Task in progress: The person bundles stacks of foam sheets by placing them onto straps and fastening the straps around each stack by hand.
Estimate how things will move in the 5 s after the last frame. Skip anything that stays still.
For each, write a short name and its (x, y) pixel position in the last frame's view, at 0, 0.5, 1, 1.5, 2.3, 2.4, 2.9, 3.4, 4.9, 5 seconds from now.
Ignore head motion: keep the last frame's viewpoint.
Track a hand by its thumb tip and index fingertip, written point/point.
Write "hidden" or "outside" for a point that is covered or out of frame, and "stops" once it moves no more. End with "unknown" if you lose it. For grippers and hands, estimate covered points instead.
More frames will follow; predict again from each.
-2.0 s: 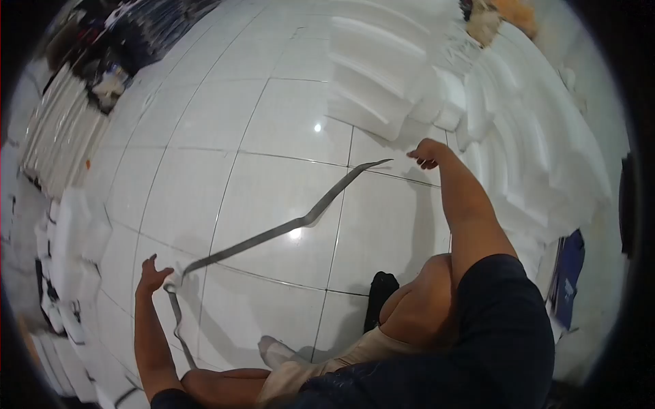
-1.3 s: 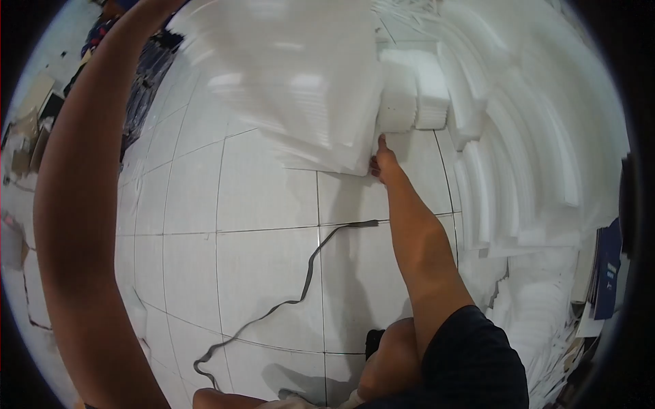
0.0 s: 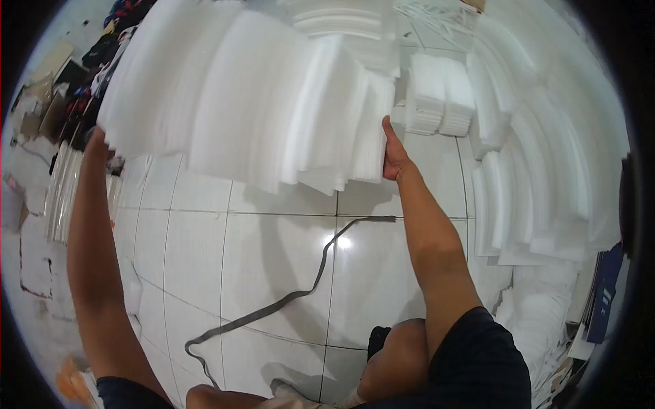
stack of white foam sheets: (251, 102) (197, 216) (210, 237) (202, 227) (209, 230) (199, 235) (214, 240) (184, 278) (169, 339) (163, 342)
long gray strap: (266, 310) (266, 310) (266, 310) (266, 310) (266, 310) (266, 310) (266, 310) (266, 310) (290, 272) (280, 280)
left hand: (108, 97)/(125, 86) (147, 284)/(153, 275) (157, 288)/(169, 283) (140, 295)/(148, 284) (153, 293)/(164, 285) (138, 292)/(150, 284) (167, 294)/(173, 285) (97, 333)/(97, 324) (128, 384)/(96, 331) (125, 382)/(95, 328)
right hand: (387, 115)/(361, 128) (216, 157)/(248, 154) (221, 172)/(240, 183) (275, 150)/(265, 158) (253, 180)/(259, 177) (226, 158)/(241, 159) (232, 193)/(243, 187) (248, 195)/(243, 202) (314, 237)/(319, 230) (290, 240)/(280, 227)

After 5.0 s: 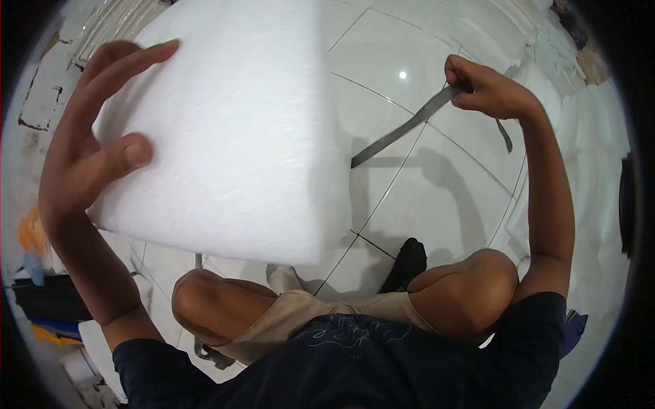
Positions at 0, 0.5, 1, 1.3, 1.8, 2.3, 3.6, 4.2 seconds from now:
stack of white foam sheets: (230, 138) (182, 149) (191, 191) (225, 154) (180, 143) (123, 179) outside outside
long gray strap: (394, 136) (368, 39) (135, 261) (145, 240) (142, 193) (128, 271) (197, 10) (202, 106)
left hand: (159, 161)/(155, 57) (155, 173)/(150, 66) (86, 196)/(98, 111) (219, 188)/(198, 168) (138, 180)/(136, 180) (68, 102)/(83, 118) outside unknown
right hand: (460, 100)/(456, 86) (454, 9)/outside (291, 14)/(226, 29) (284, 23)/(234, 37) (257, 46)/(203, 66) (148, 79)/(145, 76) outside (477, 36)/(483, 42)

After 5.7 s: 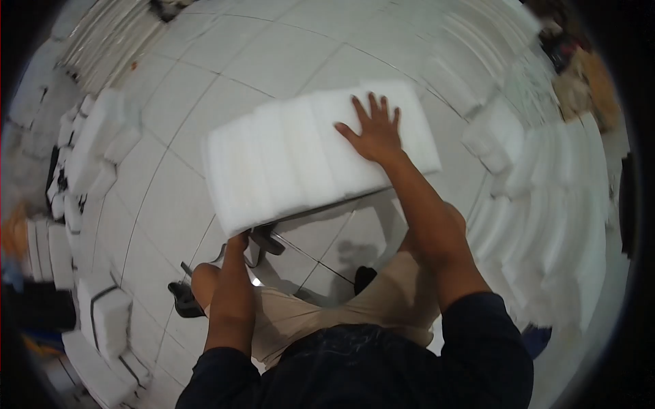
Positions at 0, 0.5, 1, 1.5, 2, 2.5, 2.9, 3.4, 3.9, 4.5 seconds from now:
stack of white foam sheets: (317, 155) (322, 147) (244, 85) (193, 154) (191, 167) (185, 165) (173, 169) (174, 175) (182, 177) (191, 172)
long gray strap: (268, 233) (270, 215) (201, 109) (163, 183) (146, 174) (172, 227) (155, 237) (169, 251) (154, 220) (160, 245)
left hand: (246, 221)/(242, 213) (227, 191)/(227, 186) (183, 8)/(187, 3) (157, 123)/(163, 123) (144, 159)/(139, 169) (142, 164)/(145, 159) (137, 157)/(151, 154) (127, 177)/(133, 177) (138, 219)/(139, 220) (150, 159)/(164, 147)
right hand: (338, 128)/(359, 96) (413, 118)/(420, 130) (346, 168)/(354, 169) (144, 103)/(142, 62) (127, 125)/(136, 112) (133, 146)/(132, 97) (141, 174)/(136, 155) (136, 155)/(150, 139) (147, 153)/(164, 136) (148, 159)/(172, 139)

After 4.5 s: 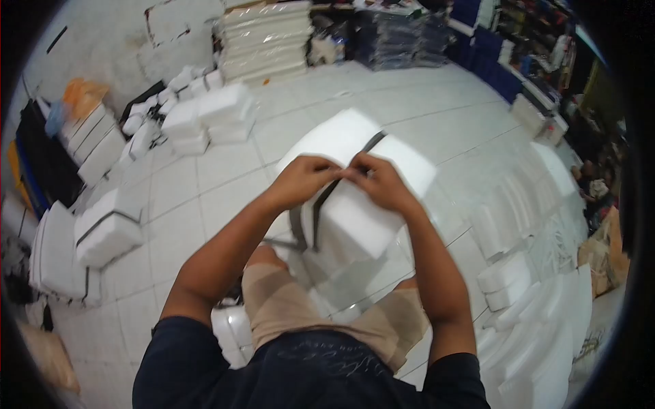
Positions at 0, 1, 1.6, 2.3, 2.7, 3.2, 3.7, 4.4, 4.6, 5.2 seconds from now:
stack of white foam sheets: (353, 194) (357, 175) (354, 176) (347, 182) (338, 190) (303, 201) (310, 206) (337, 184) (338, 188) (317, 182)
long gray strap: (302, 215) (317, 234) (318, 235) (303, 224) (227, 236) (213, 244) (218, 244) (267, 241) (280, 210) (253, 236)
left hand: (341, 174)/(340, 174) (323, 154)/(323, 156) (323, 154)/(321, 158) (326, 155)/(322, 153) (331, 154)/(332, 151) (330, 154)/(330, 155) (311, 171)/(307, 170) (314, 144)/(303, 140) (253, 127)/(246, 129) (253, 261)/(245, 263)
right hand: (343, 174)/(352, 174) (331, 162)/(324, 151) (332, 163)/(325, 154) (331, 158)/(334, 152) (342, 156)/(344, 152) (344, 150)/(346, 144) (344, 153)/(344, 146) (311, 165)/(320, 164) (333, 164)/(345, 173) (348, 138)/(351, 132)

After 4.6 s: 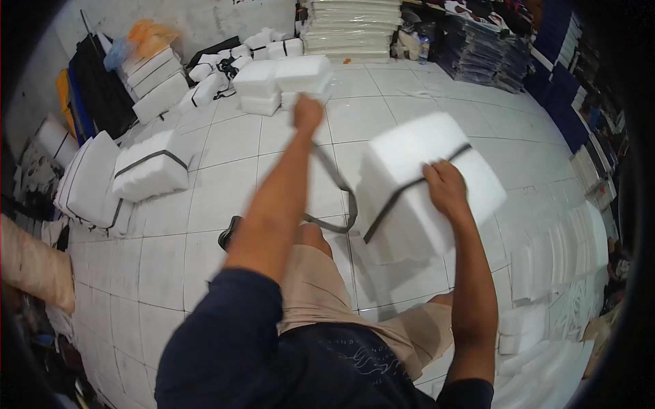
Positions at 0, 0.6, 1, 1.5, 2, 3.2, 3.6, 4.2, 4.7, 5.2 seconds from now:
stack of white foam sheets: (425, 192) (408, 180) (404, 152) (385, 138) (298, 63) (111, 127) (126, 129) stops
long gray strap: (348, 194) (314, 213) (302, 222) (224, 229) (139, 250) (92, 245) (91, 187) (94, 164) (92, 137) (53, 135)
left hand: (342, 103)/(333, 103) (307, 238)/(298, 238) (272, 283)/(262, 279) (217, 342)/(218, 348) (93, 301)/(99, 316) (75, 262)/(79, 275) (77, 197)/(81, 209) (78, 173)/(82, 173) (93, 110)/(96, 110) (54, 107)/(57, 105)
right hand: (424, 166)/(431, 178) (442, 145)/(446, 139) (437, 159)/(431, 142) (424, 169)/(426, 157) (342, 50)/(353, 53) (141, 84)/(141, 93) (143, 128)/(159, 125) (152, 117)/(163, 120) (134, 259)/(143, 283) (47, 172)/(68, 175)

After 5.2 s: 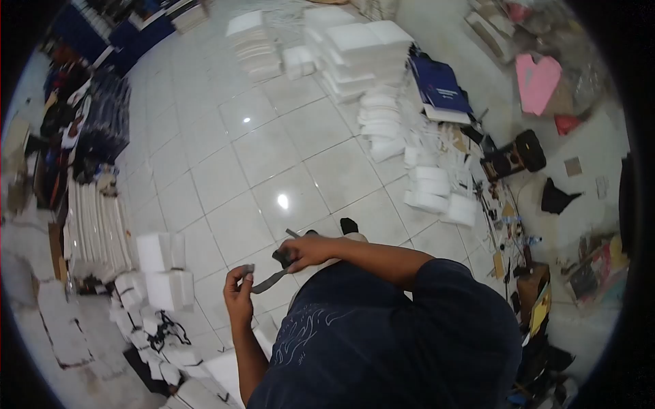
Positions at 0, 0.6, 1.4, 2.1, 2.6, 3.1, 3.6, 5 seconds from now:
long gray strap: (269, 282) (387, 159) (192, 100) (221, 117) (234, 128) (235, 97) (243, 107) (248, 96)
left hand: (251, 277)/(248, 273) (304, 203)/(301, 203) (68, 167)/(68, 173) (218, 144)/(213, 150) (302, 95)/(307, 101) (238, 124)/(239, 126) (219, 145)/(213, 146) (237, 23)/(233, 25)
right hand: (292, 272)/(285, 251) (427, 141)/(418, 150) (344, 72)/(344, 78) (276, 68)/(275, 67) (285, 60)/(290, 64) (235, 79)/(236, 83) (249, 87)/(252, 88) (278, 70)/(276, 72)

